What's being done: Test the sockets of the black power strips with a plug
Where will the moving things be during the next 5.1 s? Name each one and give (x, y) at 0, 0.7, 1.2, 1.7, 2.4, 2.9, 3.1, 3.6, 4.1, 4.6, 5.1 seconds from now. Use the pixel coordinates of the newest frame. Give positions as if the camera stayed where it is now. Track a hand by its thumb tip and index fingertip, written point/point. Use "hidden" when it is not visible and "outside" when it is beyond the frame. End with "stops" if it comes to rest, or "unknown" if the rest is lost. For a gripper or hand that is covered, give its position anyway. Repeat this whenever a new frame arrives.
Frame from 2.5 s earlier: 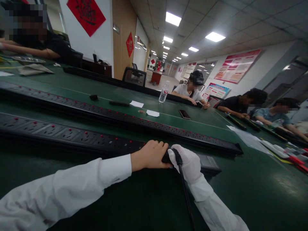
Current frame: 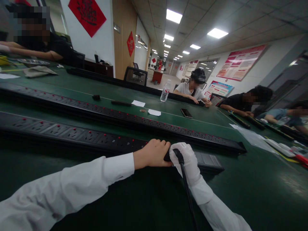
black plug with cord: (179, 155) (178, 155) (178, 155) (179, 155) (179, 155) (178, 155) (179, 155) (184, 156) (196, 157) (188, 152) (181, 156)
long black power strip: (107, 141) (107, 141) (107, 141) (107, 141) (108, 141) (107, 141) (108, 141) (112, 142) stops
right hand: (173, 150)/(172, 149) (172, 149)/(172, 149) (173, 150)/(172, 149) (173, 150)/(173, 149) (173, 150)/(173, 149) (173, 150)/(172, 149) (173, 150)/(172, 148) (178, 151)/(178, 150) (191, 148)/(190, 149) (183, 144)/(180, 146) (175, 147)/(176, 147)

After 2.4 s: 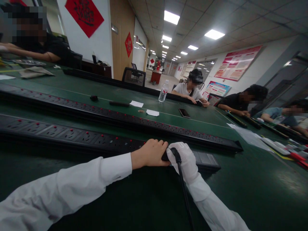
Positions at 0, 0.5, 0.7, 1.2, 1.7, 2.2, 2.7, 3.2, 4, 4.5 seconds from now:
black plug with cord: (176, 155) (176, 155) (176, 155) (182, 155) (193, 156) (185, 151) (179, 155) stops
long black power strip: (105, 142) (105, 141) (105, 142) (109, 142) (113, 143) stops
right hand: (170, 150)/(170, 149) (170, 150)/(170, 149) (170, 150)/(170, 148) (176, 151)/(176, 150) (188, 148)/(187, 149) (180, 144)/(177, 146) (173, 147)/(173, 147) (173, 149)/(174, 148) stops

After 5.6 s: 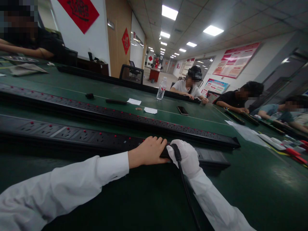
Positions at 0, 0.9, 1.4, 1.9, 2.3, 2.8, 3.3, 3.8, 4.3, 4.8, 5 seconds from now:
black plug with cord: (176, 151) (176, 151) (176, 151) (176, 151) (176, 152) (181, 153) (212, 143) (175, 147) (173, 150) (175, 151) (175, 151)
right hand: (170, 147)/(172, 145) (171, 147)/(172, 145) (171, 147)/(172, 146) (171, 147)/(172, 145) (170, 147)/(173, 146) (175, 148)/(179, 148) (214, 137)/(201, 137) (171, 141)/(173, 141) (169, 144)/(172, 144) (169, 146)/(172, 145) (169, 147)/(172, 144)

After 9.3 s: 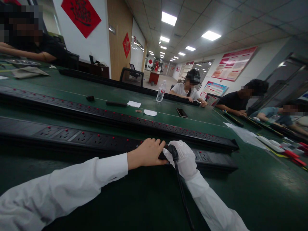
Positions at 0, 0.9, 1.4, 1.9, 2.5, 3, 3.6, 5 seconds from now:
black plug with cord: (173, 152) (173, 152) (183, 153) (203, 141) (170, 151) (167, 152) stops
long black power strip: (113, 143) (112, 144) (119, 145) (118, 144) (119, 145) (117, 145) (119, 145) (120, 145)
left hand: (169, 162)/(165, 145) (169, 162)/(165, 145) (171, 163)/(163, 143) (171, 163)/(163, 145) (169, 162)/(161, 146) (166, 160)/(159, 149) stops
right hand: (167, 150)/(170, 146) (167, 148)/(170, 147) (176, 148)/(179, 148) (204, 137)/(193, 134) (165, 143)/(167, 146) (162, 149)/(166, 148) stops

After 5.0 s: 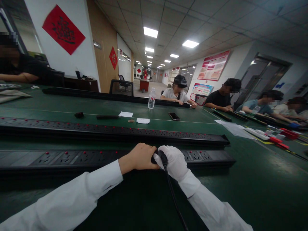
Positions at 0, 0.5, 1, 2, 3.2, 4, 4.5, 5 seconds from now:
black plug with cord: (163, 158) (162, 157) (163, 158) (162, 157) (168, 157) (164, 150) (163, 150) (164, 147)
long black power strip: (114, 158) (114, 159) (114, 159) (114, 159) (120, 158) stops
left hand: (162, 167)/(155, 156) (162, 167)/(155, 155) (162, 167)/(155, 155) (162, 167)/(155, 155) (162, 169)/(160, 139) (162, 167)/(153, 156) stops
right hand: (157, 155)/(160, 152) (157, 155)/(160, 152) (158, 154)/(160, 152) (158, 155)/(160, 152) (164, 153)/(165, 152) (158, 147)/(158, 148) (157, 146)/(158, 148) (159, 143)/(161, 148)

